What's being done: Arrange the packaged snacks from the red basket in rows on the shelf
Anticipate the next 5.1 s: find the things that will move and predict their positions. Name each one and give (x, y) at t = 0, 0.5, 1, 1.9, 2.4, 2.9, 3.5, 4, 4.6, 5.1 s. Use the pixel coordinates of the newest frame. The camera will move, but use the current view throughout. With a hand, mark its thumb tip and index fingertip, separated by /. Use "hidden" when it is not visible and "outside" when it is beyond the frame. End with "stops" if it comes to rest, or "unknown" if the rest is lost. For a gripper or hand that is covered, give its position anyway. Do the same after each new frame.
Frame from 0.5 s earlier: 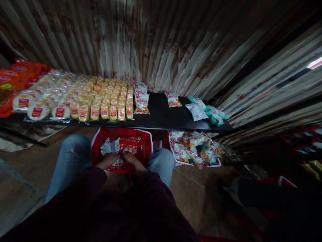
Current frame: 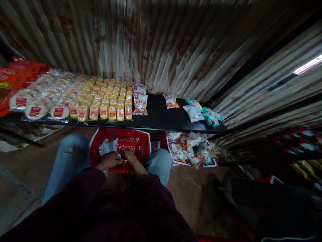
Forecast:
white and orange snack packet with striped edges: (119, 157) (123, 147) (125, 146) (126, 154) (122, 151) (124, 149) (121, 148) (122, 150) (121, 150) (129, 149)

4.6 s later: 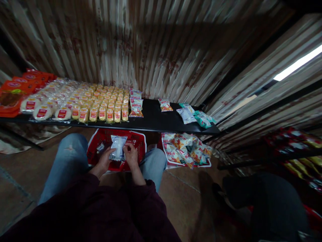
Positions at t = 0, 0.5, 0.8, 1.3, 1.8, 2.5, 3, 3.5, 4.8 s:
white and orange snack packet with striped edges: (118, 148) (125, 147) (126, 149) (133, 141) (139, 132) (140, 116) (139, 115) (139, 114) (139, 117)
left hand: (115, 149)/(117, 145) (118, 147)/(120, 147) (121, 148)/(120, 143) (130, 142)/(128, 141) (133, 134)/(132, 130) (135, 122)/(135, 115) (135, 122)/(136, 115) (136, 122)/(137, 114) (138, 122)/(139, 112)
right hand: (124, 147)/(124, 145) (122, 148)/(122, 148) (127, 148)/(127, 145) (136, 141)/(136, 138) (144, 133)/(142, 131) (145, 118)/(143, 118) (144, 115)/(142, 117) (145, 114)/(144, 115) (148, 106)/(143, 108)

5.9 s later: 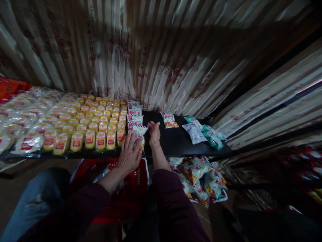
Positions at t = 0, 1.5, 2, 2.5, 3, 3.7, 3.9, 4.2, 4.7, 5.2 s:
white and orange snack packet with striped edges: (119, 186) (116, 179) (117, 180) (120, 194) (110, 217) (112, 204) (109, 205) (109, 204) (106, 210) (107, 209)
right hand: (160, 123)/(150, 122) (121, 174)/(122, 173) unknown

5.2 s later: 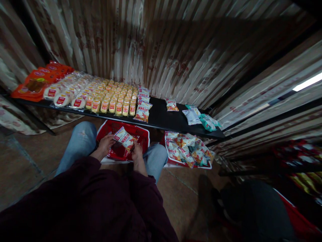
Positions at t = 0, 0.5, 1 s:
left hand: (115, 138)/(113, 136) (117, 139)/(116, 139) (121, 139)/(121, 138)

